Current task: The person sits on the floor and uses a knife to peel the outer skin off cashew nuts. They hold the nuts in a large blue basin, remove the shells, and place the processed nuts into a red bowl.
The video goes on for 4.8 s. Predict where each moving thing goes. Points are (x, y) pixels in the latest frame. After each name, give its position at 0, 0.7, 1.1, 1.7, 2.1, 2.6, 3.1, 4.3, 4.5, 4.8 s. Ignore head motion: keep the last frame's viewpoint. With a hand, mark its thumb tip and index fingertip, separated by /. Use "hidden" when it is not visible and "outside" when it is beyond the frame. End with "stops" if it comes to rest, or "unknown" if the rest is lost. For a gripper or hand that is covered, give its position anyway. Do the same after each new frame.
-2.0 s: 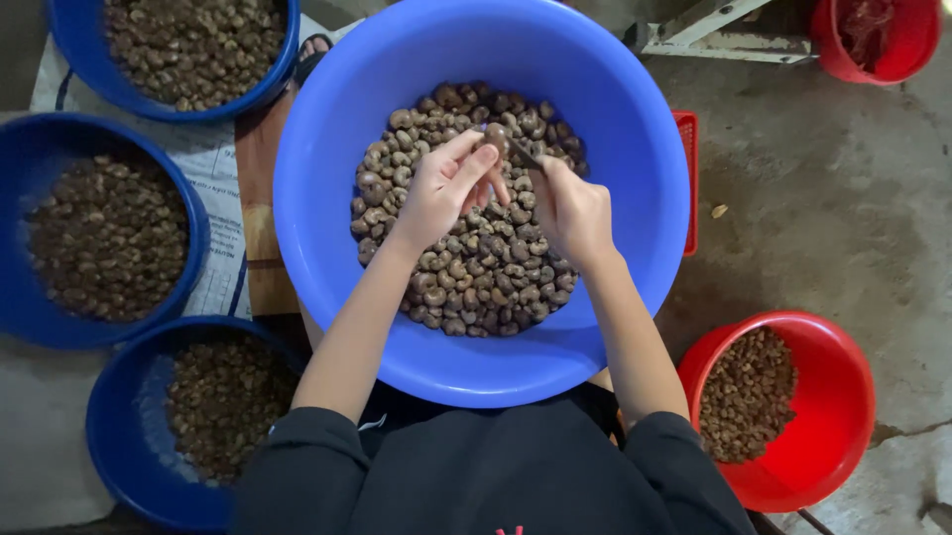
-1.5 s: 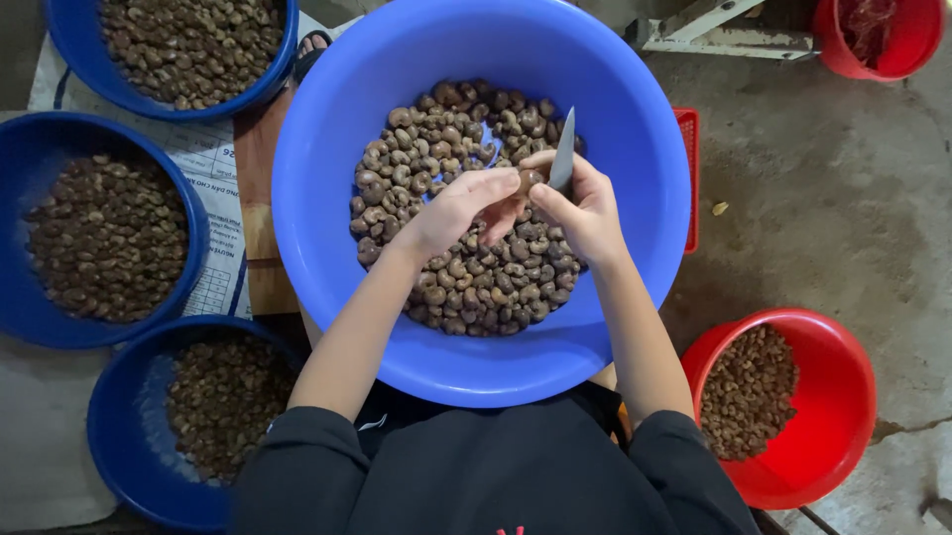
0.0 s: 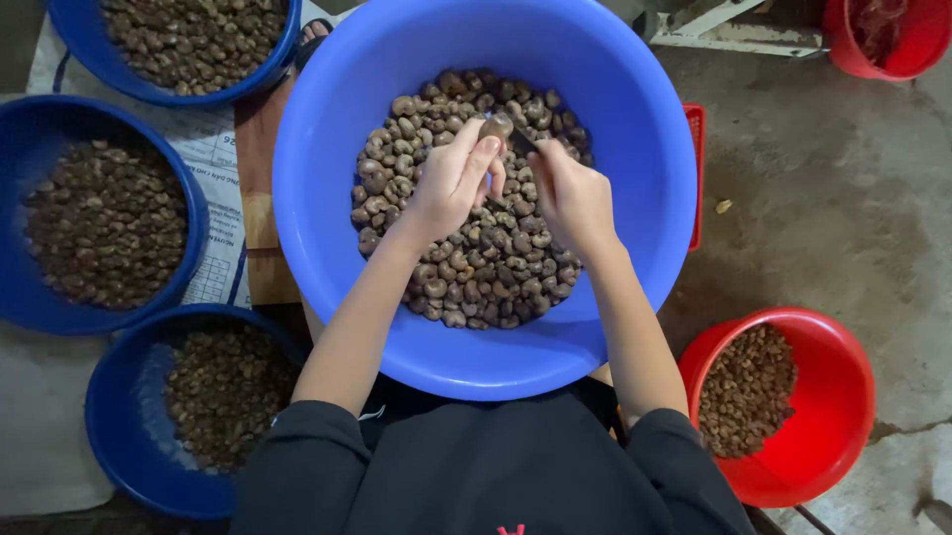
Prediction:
small dark-bladed knife: (525, 143) (775, 145) (645, 131) (543, 140) (541, 145) (547, 146) (572, 128) (567, 152) (569, 138) (581, 140)
brown cashew nut: hidden hidden hidden (499, 122) (513, 125) (511, 128) (547, 148) (514, 127) (521, 132) (546, 162)
left hand: (488, 139)/(505, 157) (521, 236)/(528, 228) (525, 235)/(533, 229) (495, 132)/(495, 111) (504, 135)/(504, 113) (502, 139)/(501, 120) (528, 166)/(542, 147) (507, 139)/(512, 126) (514, 143)/(520, 130) (542, 175)/(542, 148)
right hand: (534, 158)/(533, 158) (734, 123)/(775, 125) (621, 127)/(651, 117) (551, 163)/(549, 148) (544, 168)/(539, 149) (550, 165)/(546, 148) (567, 150)/(551, 153) (567, 165)/(567, 152) (575, 160)/(572, 154) (554, 168)/(558, 155)

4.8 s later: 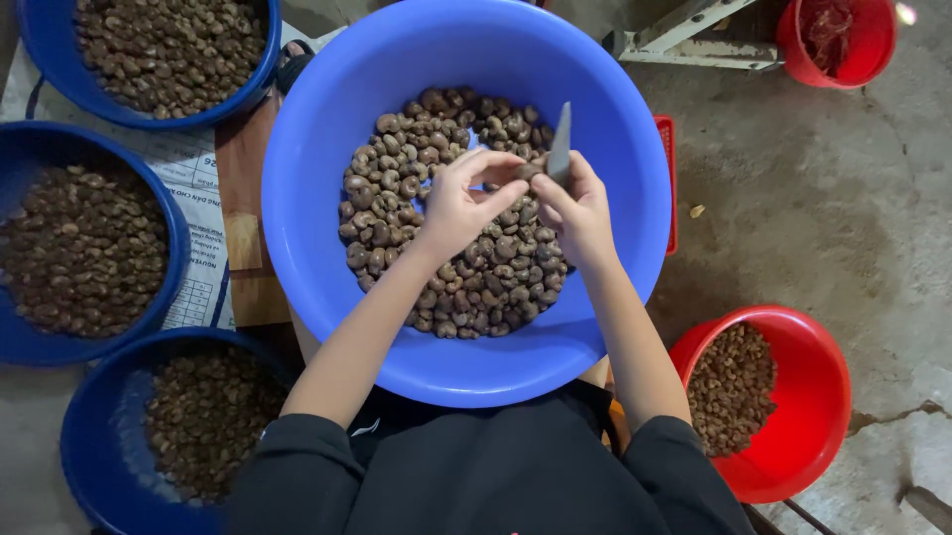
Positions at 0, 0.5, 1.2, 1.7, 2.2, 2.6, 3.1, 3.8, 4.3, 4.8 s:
small dark-bladed knife: (559, 150) (551, 148) (533, 165) (527, 169) (555, 163) (726, 168) (539, 139) (540, 145) (556, 147) (527, 156)
brown cashew nut: (528, 172) (493, 144) (497, 156) (504, 164) (530, 197) hidden hidden hidden hidden hidden
brown cashew nut: hidden hidden hidden hidden hidden hidden (495, 135) (506, 142) (533, 166) (497, 140)
left hand: (524, 184)/(524, 159) (497, 150)/(504, 134) (498, 163)/(496, 185) (507, 179)/(491, 186) (531, 209)/(513, 203) (512, 245)/(513, 248) (493, 141)/(496, 131) (501, 152)/(505, 138) (521, 179)/(531, 157) (493, 153)/(493, 132)
right hand: (536, 178)/(539, 165) (552, 166)/(541, 168) (533, 181)/(532, 166) (532, 183)/(535, 174) (530, 182)/(539, 179) (693, 151)/(731, 161) (550, 165)/(548, 158) (553, 166)/(551, 154) (535, 170)/(532, 162) (535, 179)/(534, 162)

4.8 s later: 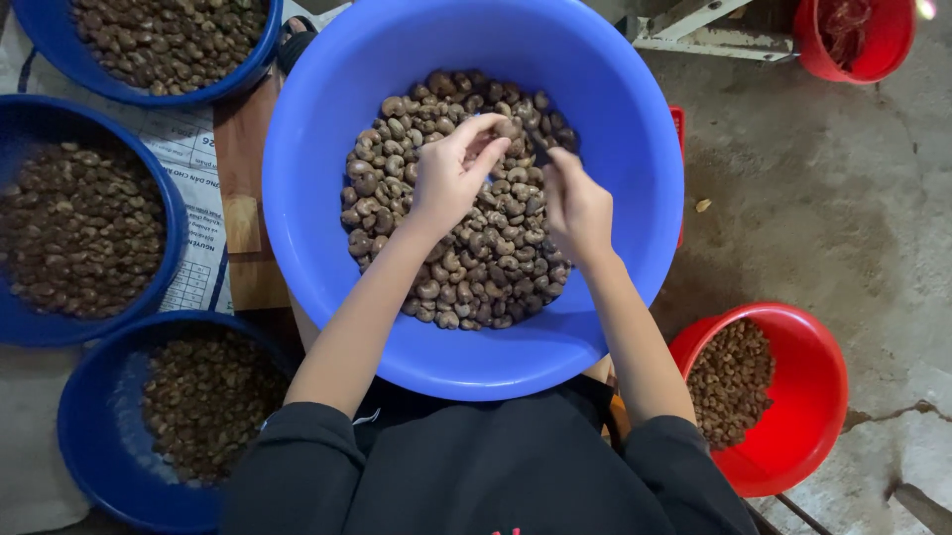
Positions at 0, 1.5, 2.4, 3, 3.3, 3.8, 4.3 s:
small dark-bladed knife: (538, 146) (593, 137) (574, 148) (551, 145) (545, 156) (678, 157) (685, 114)
brown cashew nut: (509, 128) (515, 139) (534, 170) (509, 140) (522, 154) hidden hidden
left hand: (504, 142)/(505, 119) (525, 155)/(531, 152) (534, 185)/(529, 171) (505, 156)/(495, 139) (516, 165)/(513, 153) (500, 177)/(477, 164) (383, 178)/(378, 164)
right hand: (547, 170)/(546, 152) (561, 157)/(568, 158) (545, 165)/(549, 158) (560, 163)/(555, 159) (550, 170)/(550, 174) (655, 143)/(659, 159) (669, 110)/(669, 109)

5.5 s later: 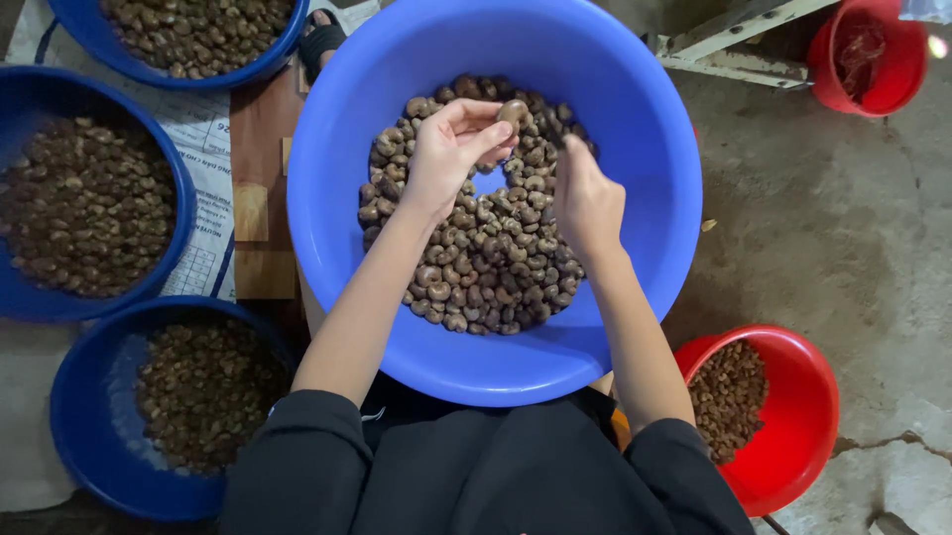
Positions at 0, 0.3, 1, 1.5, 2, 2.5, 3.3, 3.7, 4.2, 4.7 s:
small dark-bladed knife: (558, 137) (541, 141) (590, 125) (546, 135) (556, 138) (666, 129) (723, 157) (680, 152) (657, 156) (635, 150)
brown cashew nut: (512, 114) (519, 117) (549, 149) (515, 122) (525, 133) hidden hidden hidden hidden hidden
left hand: (510, 129)/(507, 111) (516, 124)/(512, 113) (549, 167)/(553, 128) (511, 138)/(508, 116) (519, 147)/(517, 126) (504, 167)/(544, 161) (549, 159)/(517, 120) (563, 317)/(584, 296) (518, 189)/(516, 146) (526, 154)/(525, 122)
right hand: (565, 161)/(568, 137) (554, 165)/(552, 146) (561, 149)/(561, 140) (559, 158)/(557, 139) (566, 161)/(565, 149) (634, 142)/(643, 144) (712, 154)/(707, 154) (673, 149)/(667, 153) (650, 160)/(648, 163) (629, 156)/(631, 159)

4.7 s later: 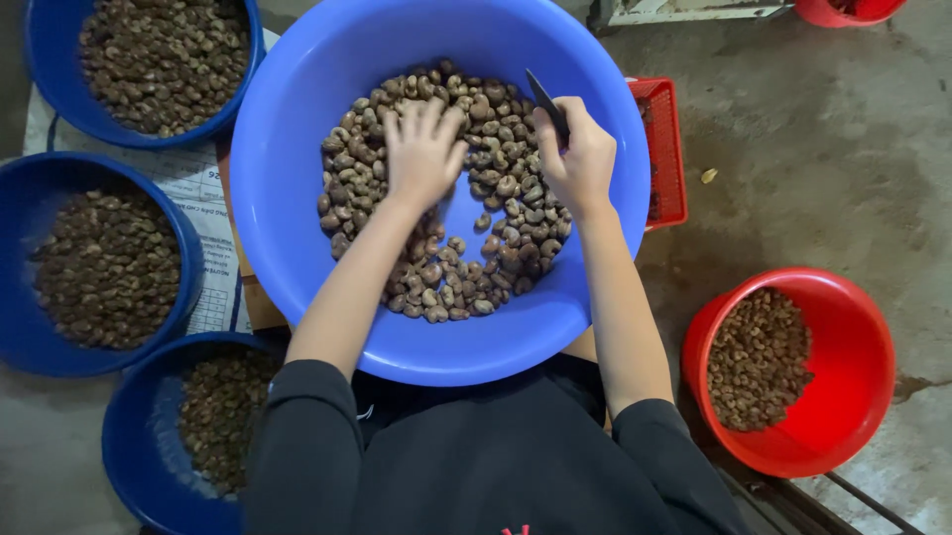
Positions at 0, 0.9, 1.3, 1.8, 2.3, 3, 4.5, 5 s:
small dark-bladed knife: (547, 107) (514, 108) (491, 118) (471, 137) (488, 134) (493, 119) (479, 136) (482, 139)
brown cashew nut: hidden (460, 177) (452, 130) (443, 122) (434, 121) (467, 151) (449, 123) (450, 119)
left hand: (465, 139)/(459, 108) (460, 173)/(479, 158) (461, 147)/(444, 122) (442, 137)/(433, 116) (435, 135)/(407, 114) (468, 163)/(456, 134) (448, 135)/(442, 119) (446, 132)/(442, 113)
right hand: (542, 114)/(548, 117) (520, 124)/(521, 129) (503, 136)/(506, 131) (486, 153)/(483, 141) (495, 150)/(490, 137) (477, 147)/(477, 140) (495, 159)/(493, 147) (497, 160)/(497, 150)

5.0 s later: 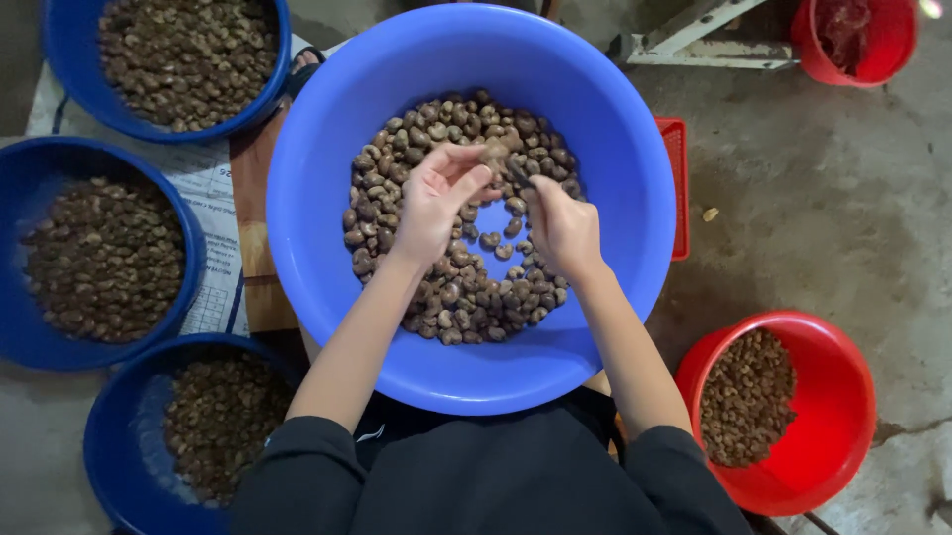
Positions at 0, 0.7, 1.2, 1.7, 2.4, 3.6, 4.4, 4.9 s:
small dark-bladed knife: (518, 172) (528, 165) (545, 160) (548, 155) (522, 163) (529, 160) (590, 158) (776, 156)
brown cashew nut: (495, 155) (503, 164) (521, 199) (501, 164) (491, 158) (496, 168) (558, 182) hidden
left hand: (490, 167)/(487, 148) (500, 179)/(494, 159) (523, 210)/(524, 184) (496, 173)/(501, 155) (490, 177)/(489, 157) (494, 184)/(483, 165) (548, 220)/(545, 187) (495, 154)/(513, 144)
right hand: (530, 194)/(531, 185) (538, 181)/(538, 177) (535, 184)/(531, 177) (556, 180)/(546, 173) (535, 183)/(532, 172) (542, 181)/(541, 176) (542, 188)/(558, 171) (752, 145)/(753, 151)

